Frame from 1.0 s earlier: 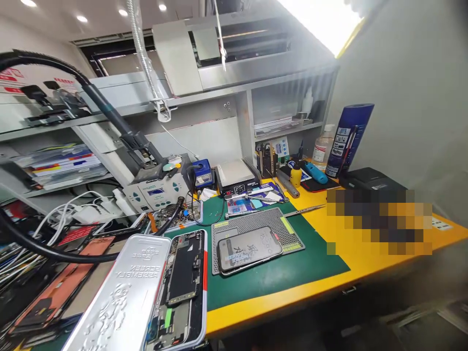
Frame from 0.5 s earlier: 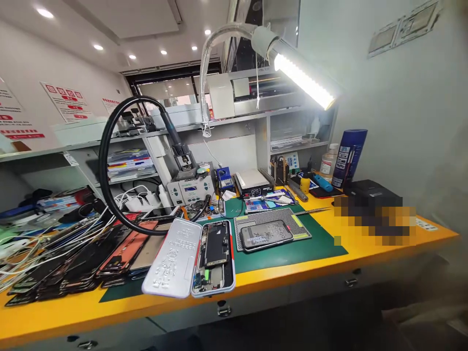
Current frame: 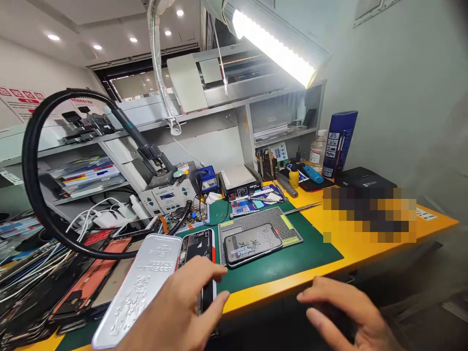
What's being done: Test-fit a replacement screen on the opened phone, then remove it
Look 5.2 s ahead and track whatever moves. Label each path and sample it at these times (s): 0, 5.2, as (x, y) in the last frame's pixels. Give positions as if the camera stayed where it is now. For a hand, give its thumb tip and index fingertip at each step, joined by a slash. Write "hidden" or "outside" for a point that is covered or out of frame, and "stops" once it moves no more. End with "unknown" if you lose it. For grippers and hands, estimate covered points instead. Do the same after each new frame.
left hand: (219, 278)/(225, 262) (265, 271)/(256, 232)

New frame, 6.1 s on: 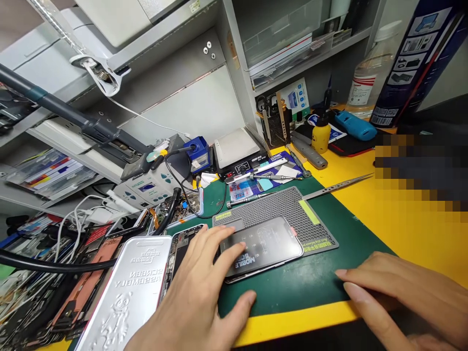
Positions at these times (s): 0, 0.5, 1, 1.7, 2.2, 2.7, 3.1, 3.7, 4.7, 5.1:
black replacement screen with printed film: (260, 248) (269, 245) (271, 244) (272, 243) (272, 243) (278, 249) (277, 248) (275, 251) stops
opened phone body with blue battery: (260, 253) (270, 249) (271, 249) (273, 248) (273, 248) (279, 253) (278, 252) (276, 256) stops
left hand: (241, 290)/(246, 248) (267, 268)/(263, 215) (270, 266)/(264, 211) (271, 264)/(263, 209) (269, 262)/(264, 209) (263, 265)/(271, 215) (259, 266)/(267, 214) (267, 268)/(266, 208) (270, 265)/(266, 204) (272, 267)/(268, 205)

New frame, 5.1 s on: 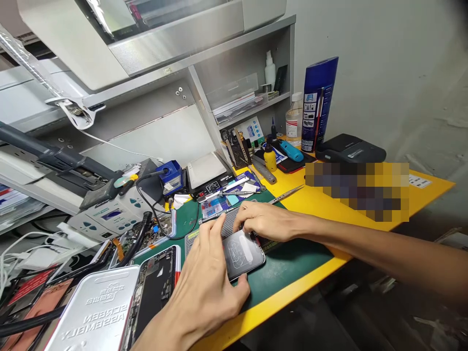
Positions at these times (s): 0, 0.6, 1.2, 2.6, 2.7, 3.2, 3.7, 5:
black replacement screen with printed film: (238, 254) (239, 253) (234, 255) (226, 261) (226, 261) (224, 261) (229, 257) (228, 250)
opened phone body with blue battery: (239, 259) (239, 258) (235, 260) (225, 269) stops
left hand: (237, 270)/(230, 215) (238, 273)/(230, 217) (238, 277)/(226, 221) outside outside (179, 310)/(191, 273) (191, 294)/(206, 248) (193, 289)/(203, 244)
right hand: (233, 235)/(236, 233) (253, 230)/(235, 232) (267, 260)/(246, 268) (270, 250)/(265, 247) (270, 250)/(265, 246) (269, 255)/(258, 234) (261, 274)/(238, 226) (253, 264)/(236, 228)

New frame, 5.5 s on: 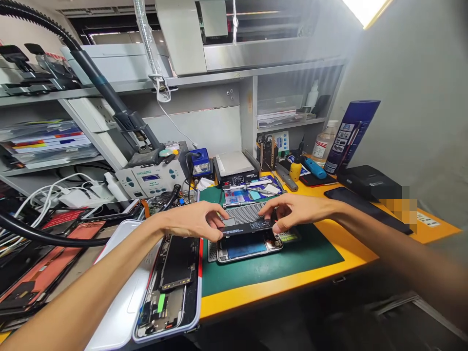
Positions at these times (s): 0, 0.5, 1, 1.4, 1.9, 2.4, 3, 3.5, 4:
black replacement screen with printed film: (247, 227) (247, 227) (247, 224) (247, 222) (246, 215) stops
left hand: (219, 238)/(229, 221) (216, 234)/(228, 224) (223, 231)/(229, 223) (231, 226)/(234, 226) (232, 217)/(229, 225) (234, 214)/(228, 222) (230, 216)/(225, 224) (230, 219)/(219, 225) (234, 219)/(219, 224)
right hand: (273, 232)/(259, 219) (272, 231)/(259, 214) (270, 221)/(264, 223) (269, 220)/(263, 222) (265, 214)/(261, 216) (269, 212)/(263, 206) (288, 224)/(285, 228) (248, 234)/(253, 245) (243, 235)/(250, 246)

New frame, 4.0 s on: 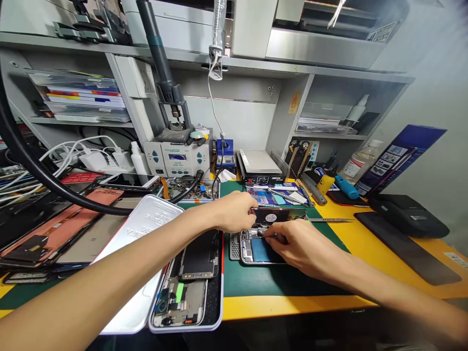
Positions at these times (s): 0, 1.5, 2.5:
right hand: (272, 240)/(278, 254) (270, 239)/(270, 248) (273, 244)/(273, 255)

